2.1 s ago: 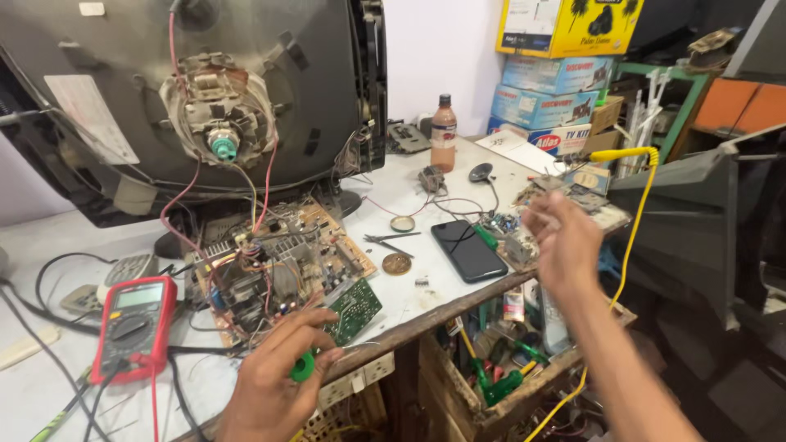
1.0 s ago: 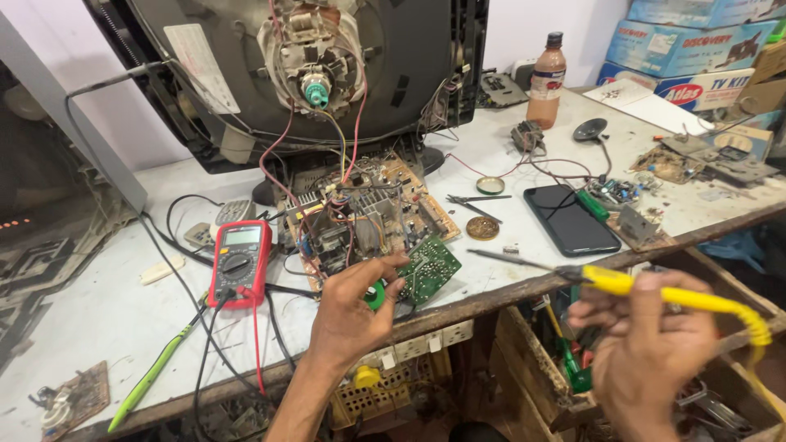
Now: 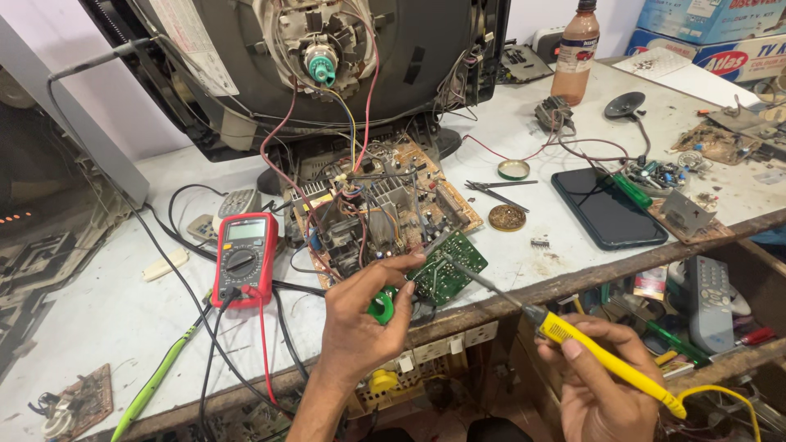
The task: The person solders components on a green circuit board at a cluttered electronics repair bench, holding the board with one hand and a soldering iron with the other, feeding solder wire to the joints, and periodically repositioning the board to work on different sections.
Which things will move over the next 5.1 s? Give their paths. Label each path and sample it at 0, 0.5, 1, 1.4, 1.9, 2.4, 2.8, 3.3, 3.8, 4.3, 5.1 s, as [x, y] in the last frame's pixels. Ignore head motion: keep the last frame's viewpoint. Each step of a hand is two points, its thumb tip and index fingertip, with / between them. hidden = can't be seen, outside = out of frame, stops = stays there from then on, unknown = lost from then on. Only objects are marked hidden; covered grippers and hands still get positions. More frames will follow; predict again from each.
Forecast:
yellow soldering iron: [565, 333] [565, 323] [549, 309] [545, 306] [543, 306] [541, 306] [539, 310] [535, 311] [548, 323] stops
left hand: [411, 287]/[402, 291] [400, 290]/[391, 295] [393, 292]/[388, 291] [393, 290]/[385, 289] [392, 291]/[385, 292] [392, 289]/[385, 290] [395, 285]/[388, 289] [392, 285]/[385, 288] [404, 296]/[399, 299] [404, 293]/[395, 294] [403, 289]/[394, 289]
right hand: [581, 343]/[584, 328] [585, 316]/[582, 312] [573, 304]/[568, 303] [568, 301]/[563, 300] [565, 301]/[561, 299] [563, 302]/[559, 299] [562, 305]/[556, 304] [559, 305]/[557, 302] [574, 318]/[572, 315] [570, 315]/[569, 311] [576, 321]/[571, 318]

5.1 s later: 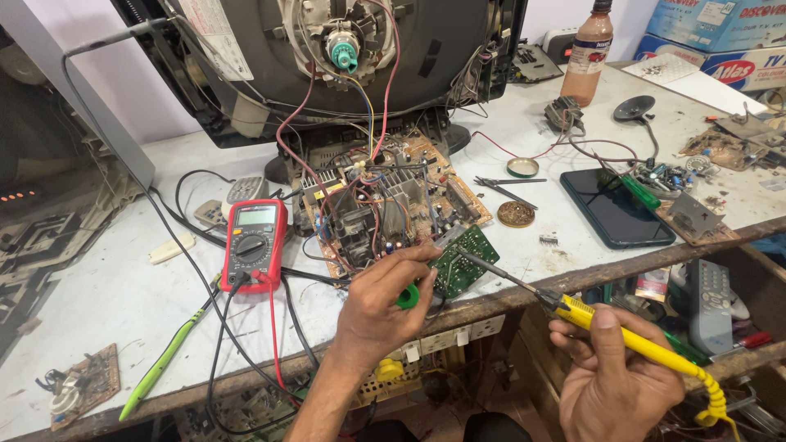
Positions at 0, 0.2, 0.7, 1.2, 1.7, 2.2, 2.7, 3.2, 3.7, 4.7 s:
yellow soldering iron: [580, 314] [584, 316] [583, 316] [580, 313] [581, 319] [579, 321] [576, 318] [575, 320] [572, 344] [567, 343]
right hand: [610, 316]/[603, 313] [614, 318]/[608, 317] [612, 314]/[603, 314] [608, 312]/[602, 307] [609, 318]/[603, 313] [610, 319]/[605, 312] [606, 316]/[599, 311] [605, 320]/[601, 312] [591, 341]/[587, 341] [582, 341]/[584, 339]

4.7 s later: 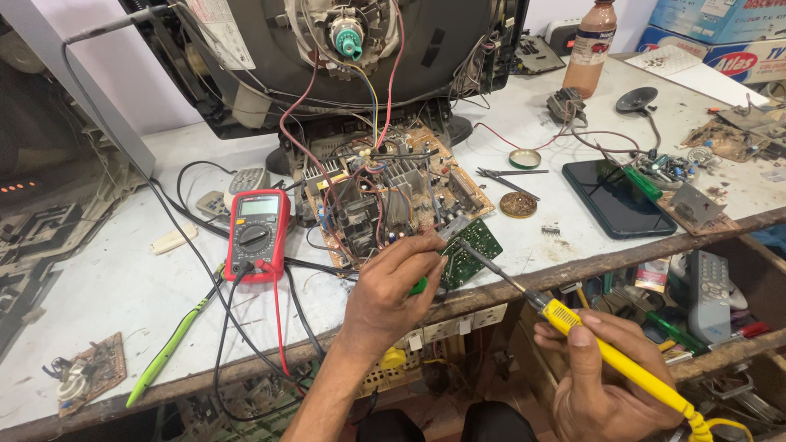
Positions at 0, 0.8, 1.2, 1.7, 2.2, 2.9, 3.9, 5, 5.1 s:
yellow soldering iron: [571, 325] [593, 325] [586, 322] [584, 317] [577, 306] stops
right hand: [585, 323]/[587, 321] [613, 321]/[608, 321] [607, 321]/[604, 321] [610, 317]/[604, 318] [605, 302]/[594, 299] stops

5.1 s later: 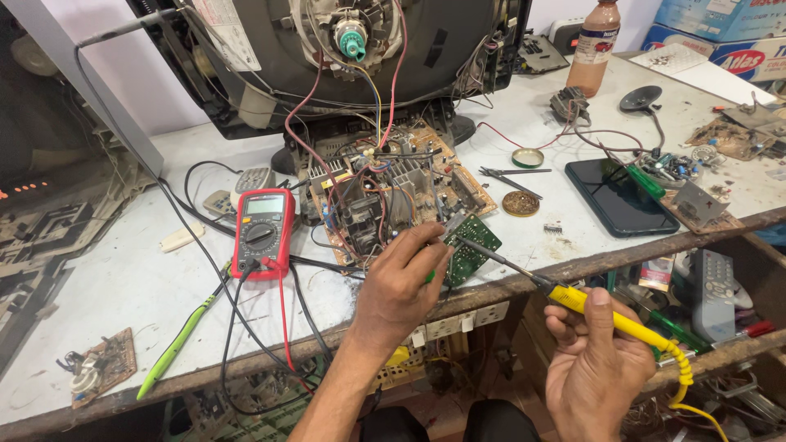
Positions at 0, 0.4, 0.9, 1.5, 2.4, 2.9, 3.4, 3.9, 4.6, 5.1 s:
yellow soldering iron: [574, 300] [594, 307] [677, 327] [675, 356] [715, 372] [748, 359] [672, 346] [607, 328] [597, 321] [595, 318]
green spool of solder wire: [430, 276] [428, 276] [468, 360] [566, 411] [558, 427] [501, 354] [474, 302] [459, 294] [455, 296] [454, 299]
left hand: [448, 258]/[444, 246] [448, 255]/[444, 247] [505, 326]/[494, 321] [634, 400]/[615, 384] [602, 441]/[603, 412] [537, 324]/[537, 322] [487, 273]/[488, 272] [469, 267]/[468, 265] [465, 269]/[462, 264] [464, 270]/[459, 275]
right hand: [604, 297]/[591, 294] [626, 302]/[614, 299] [675, 361]/[679, 341] [633, 393]/[680, 395] [651, 394]/[700, 397] [684, 388]/[709, 356] [729, 399]/[692, 333] [665, 341]/[617, 315] [648, 322]/[601, 303] [647, 321]/[599, 303]

